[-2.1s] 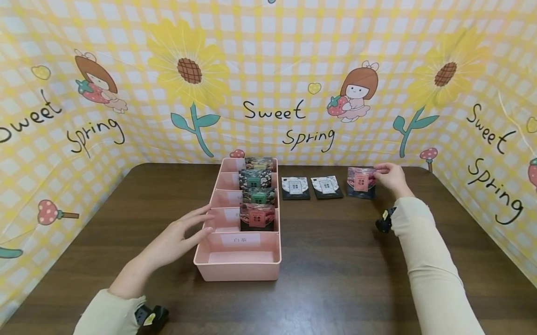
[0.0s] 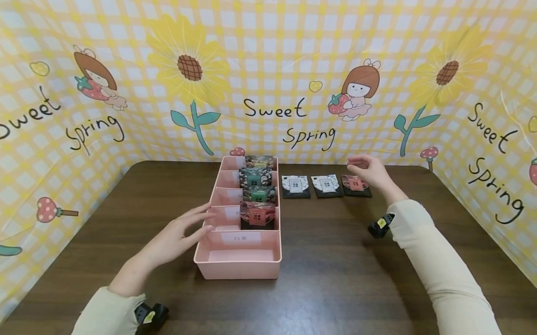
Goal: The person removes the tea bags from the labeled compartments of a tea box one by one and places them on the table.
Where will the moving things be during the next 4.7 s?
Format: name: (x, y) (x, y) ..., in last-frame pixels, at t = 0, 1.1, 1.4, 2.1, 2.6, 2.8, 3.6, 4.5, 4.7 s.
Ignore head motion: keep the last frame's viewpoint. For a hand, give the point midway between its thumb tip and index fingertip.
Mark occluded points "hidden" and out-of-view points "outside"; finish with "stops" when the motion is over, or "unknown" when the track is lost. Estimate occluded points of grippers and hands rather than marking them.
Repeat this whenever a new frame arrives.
red and black tea bag: (258, 217) (258, 217) (258, 217) (258, 217) (259, 218) (259, 214) (263, 196) (276, 191) (281, 191)
right hand: (338, 162) (285, 189) (274, 196) (264, 204) (263, 202) (265, 199) (273, 182) (287, 177) (291, 177)

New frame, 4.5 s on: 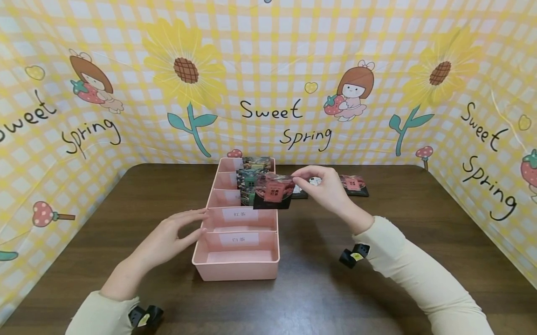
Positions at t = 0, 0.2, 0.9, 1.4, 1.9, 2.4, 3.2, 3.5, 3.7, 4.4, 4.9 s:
red and black tea bag: (274, 192) (278, 191) (298, 189) (305, 196) (304, 202) (301, 205) (297, 209) (296, 211) stops
right hand: (284, 177) (288, 177) (309, 176) (314, 184) (311, 190) (306, 192) (300, 195) (298, 197) (298, 197) (297, 200) (297, 195)

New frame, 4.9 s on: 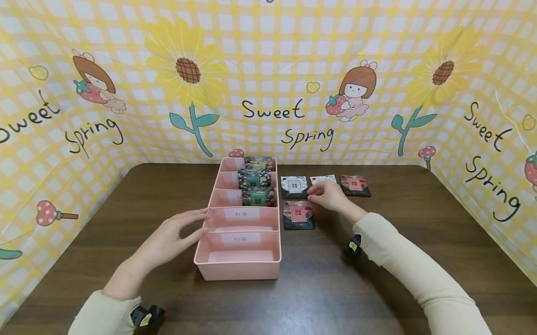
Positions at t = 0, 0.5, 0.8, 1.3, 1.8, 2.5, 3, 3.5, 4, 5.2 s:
green and black tea bag: (258, 197) (258, 197) (258, 197) (258, 197) (258, 197) (258, 196) (259, 193) (260, 190) (264, 186) (281, 181)
right hand: (299, 195) (293, 188) (285, 185) (272, 183) (264, 185) (261, 187) (263, 182) (266, 177) (271, 174) (290, 170)

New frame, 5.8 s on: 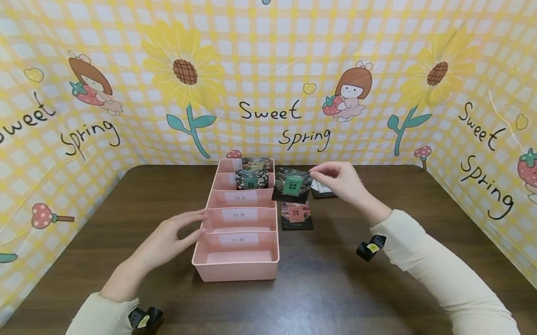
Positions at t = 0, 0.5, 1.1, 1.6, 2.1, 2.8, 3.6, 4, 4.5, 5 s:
green and black tea bag: (293, 185) (305, 188) (318, 192) (325, 195) (333, 199) (333, 205) (331, 206) (329, 208) stops
right hand: (301, 173) (314, 177) (325, 180) (332, 183) (337, 184) (334, 189) (330, 191) (328, 194) stops

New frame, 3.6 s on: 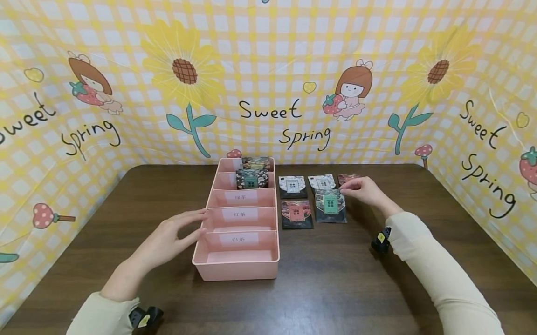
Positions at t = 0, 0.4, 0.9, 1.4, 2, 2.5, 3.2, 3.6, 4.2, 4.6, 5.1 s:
right hand: (331, 191) (329, 193) (328, 196) (328, 197) (328, 195) (319, 188) (298, 180) (286, 174) (271, 169) (264, 170) (259, 171)

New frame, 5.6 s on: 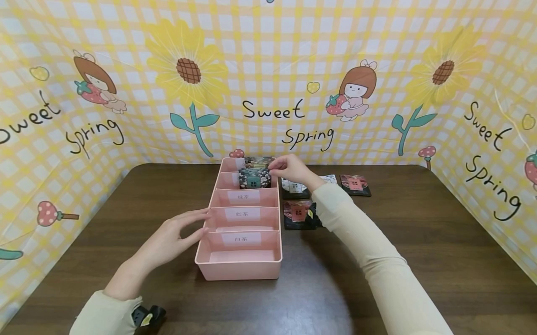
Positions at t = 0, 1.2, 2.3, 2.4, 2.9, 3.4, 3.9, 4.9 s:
dark teal floral tea bag: (255, 179) (256, 178) (259, 171) (261, 170) (267, 167) (272, 170) (282, 175) (311, 177)
right hand: (261, 171) (260, 172) (267, 159) (268, 159) (275, 157) (281, 159) (292, 162) (321, 167)

